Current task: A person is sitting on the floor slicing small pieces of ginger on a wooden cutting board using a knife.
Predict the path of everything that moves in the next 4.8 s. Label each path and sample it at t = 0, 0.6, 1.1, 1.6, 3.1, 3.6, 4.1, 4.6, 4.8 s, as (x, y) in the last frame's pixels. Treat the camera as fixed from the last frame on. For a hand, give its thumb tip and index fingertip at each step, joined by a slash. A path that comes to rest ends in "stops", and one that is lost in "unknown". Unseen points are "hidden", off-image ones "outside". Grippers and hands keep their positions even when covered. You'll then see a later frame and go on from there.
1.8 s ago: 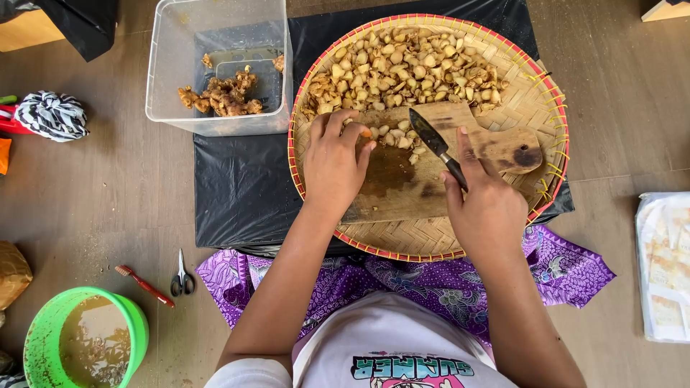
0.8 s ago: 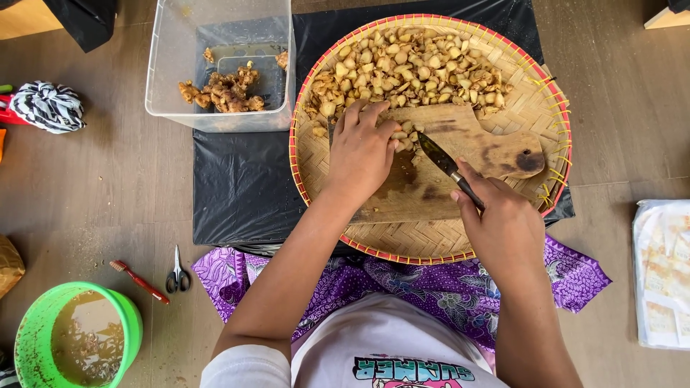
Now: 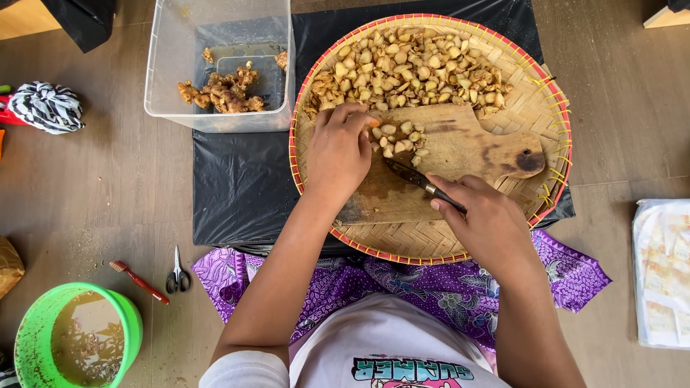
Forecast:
small knife with black handle: (420, 182) (412, 176) (417, 179) (415, 178) (419, 166) (412, 166) (418, 172) (422, 178) (421, 184)
knobby ginger root piece: (227, 94) (227, 94) (227, 94) (228, 95) (365, 129) (363, 150) (379, 172) stops
left hand: (364, 136)/(373, 128) (350, 123)/(366, 104) (214, 65)/(214, 57) (206, 99)/(229, 88) (350, 142)/(353, 137) (350, 156)/(353, 142) (388, 195)/(377, 169) (359, 178)/(379, 153) (374, 181)/(383, 160)
right hand: (439, 202)/(429, 180) (426, 193)/(418, 174) (427, 194)/(418, 172) (424, 195)/(416, 171) (430, 182)/(424, 163) (424, 185)/(417, 165) (428, 191)/(424, 170) (434, 194)/(425, 169) (433, 203)/(422, 175)

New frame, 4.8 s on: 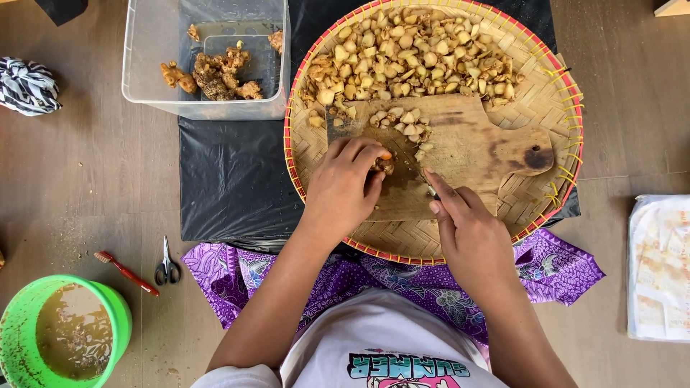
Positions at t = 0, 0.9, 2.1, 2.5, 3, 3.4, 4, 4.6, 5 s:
small knife with black handle: (426, 184) (413, 171) (408, 163) (413, 172) (402, 149) (416, 173) (401, 149) (412, 171) (405, 162)
left hand: (375, 178)/(385, 156) (380, 170)/(386, 159) (382, 166)/(388, 157) stops
right hand: (439, 205)/(427, 174) (434, 198)/(418, 173) (427, 197)/(412, 170) (435, 205)/(419, 181) (419, 185)/(404, 156) (438, 205)/(424, 178) (416, 186)/(403, 158) (431, 207)/(418, 181) (421, 200)/(407, 174)

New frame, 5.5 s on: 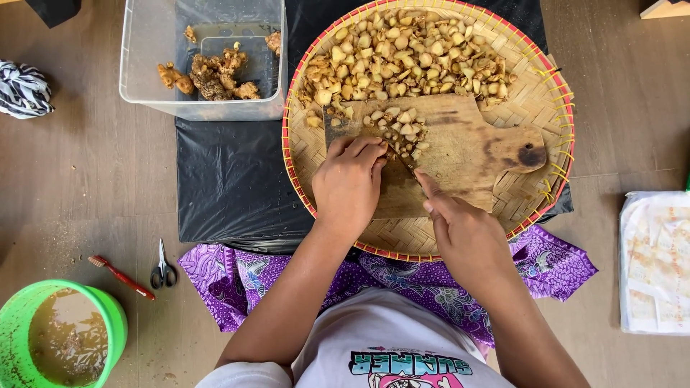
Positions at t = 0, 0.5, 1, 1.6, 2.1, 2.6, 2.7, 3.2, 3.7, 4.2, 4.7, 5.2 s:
small knife with black handle: (412, 170) (402, 159) (409, 159) (414, 173) (420, 174) (417, 152) (419, 159) (414, 163) (404, 157) (399, 151) (403, 149) (393, 136)
knobby ginger root piece: (383, 152) (382, 153) (375, 155) (362, 127) (371, 147) (373, 153) (375, 153) (376, 152) (374, 150) (378, 146) (377, 156) (376, 158)
left hand: (382, 160)/(383, 155) (382, 160)/(382, 155) (380, 168)/(370, 149) (370, 135)/(357, 112) (386, 159)/(365, 136) (373, 172)/(370, 139) (378, 169)/(374, 139) (374, 168)/(381, 143) (368, 169)/(382, 146) (375, 160)/(381, 141) (380, 167)/(384, 139) (381, 162)/(381, 133)
right hand: (432, 206)/(419, 181) (418, 191)/(404, 165) (438, 194)/(417, 173) (441, 207)/(424, 190) (439, 194)/(425, 175) (433, 174)/(423, 151) (438, 182)/(426, 157) (431, 192)/(421, 160) (429, 204)/(406, 163) (418, 194)/(405, 162) (425, 199)/(407, 156) (413, 181)/(396, 151)

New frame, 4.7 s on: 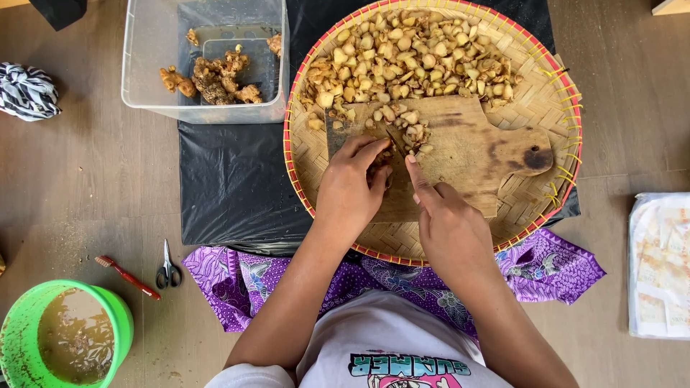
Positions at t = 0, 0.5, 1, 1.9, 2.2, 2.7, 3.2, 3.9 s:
small knife with black handle: (405, 154) (396, 141) (413, 154) (397, 143) (408, 163) (409, 159) (400, 145) (410, 164)
right hand: (427, 204)/(409, 161) (415, 186)/(398, 156) (436, 199)/(418, 161) (413, 184)/(402, 153) (426, 206)/(410, 173) (432, 202)/(414, 164) (421, 193)/(403, 159) (433, 214)/(415, 178)

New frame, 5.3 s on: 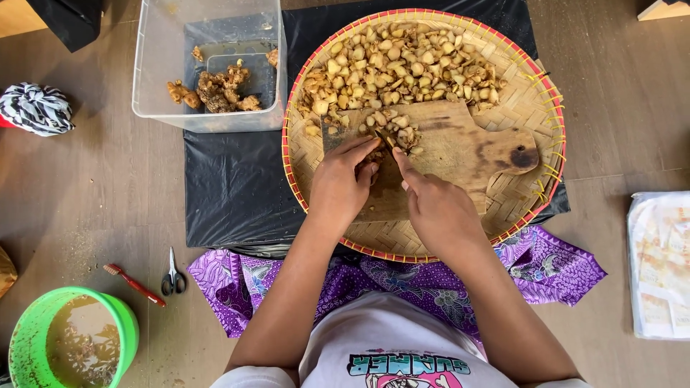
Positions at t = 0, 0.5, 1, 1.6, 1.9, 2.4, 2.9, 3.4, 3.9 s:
small knife with black handle: (392, 148) (390, 149) (406, 157) (403, 151) (416, 147) (421, 151) (437, 171) (419, 112) (427, 122)
small bunch of ginger slices: (392, 128) (392, 128) (392, 128) (392, 128) (392, 128) (392, 128) (392, 128) (384, 101) hidden
left hand: (372, 165)/(377, 138) (373, 164)/(377, 138) (371, 165)/(378, 142) (366, 173)/(379, 121) (362, 177)/(396, 136) (361, 177)/(393, 135) (359, 177)/(355, 129) (356, 176)/(356, 140) (357, 174)/(361, 143)
right hand: (415, 190)/(395, 157) (407, 194)/(392, 169) (429, 196)/(413, 163) (436, 193)/(410, 157) (434, 183)/(410, 152) (439, 184)/(412, 153) (452, 181)/(437, 161) (437, 119)/(425, 108) (439, 119)/(423, 108)

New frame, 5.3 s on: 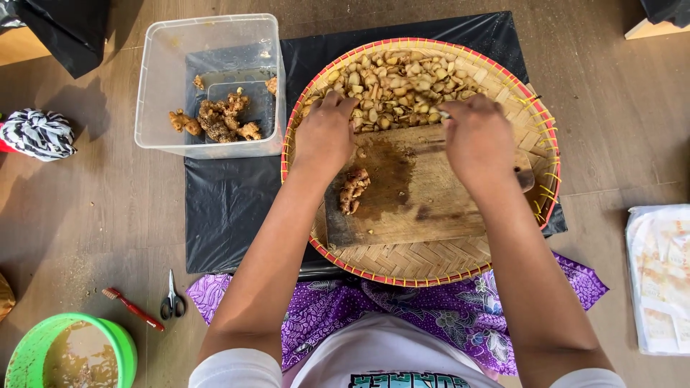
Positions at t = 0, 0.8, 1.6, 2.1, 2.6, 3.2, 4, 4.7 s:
small knife with black handle: (440, 111) (451, 158) (402, 156) (407, 186) (400, 185) (388, 168) (394, 179) (398, 188)
knobby ginger root piece: (354, 190) (354, 190) (368, 172) (377, 175) stops
left hand: (347, 126)/(352, 106) (351, 152)/(350, 135) (366, 186)/(368, 154) (376, 186)/(379, 167) stops
right hand: (451, 126)/(443, 113) (468, 163)/(456, 152) (415, 171)/(407, 156) (420, 208)/(408, 175) (417, 211)/(403, 182) (401, 200)/(391, 173) (411, 217)/(395, 181) (411, 223)/(399, 195)

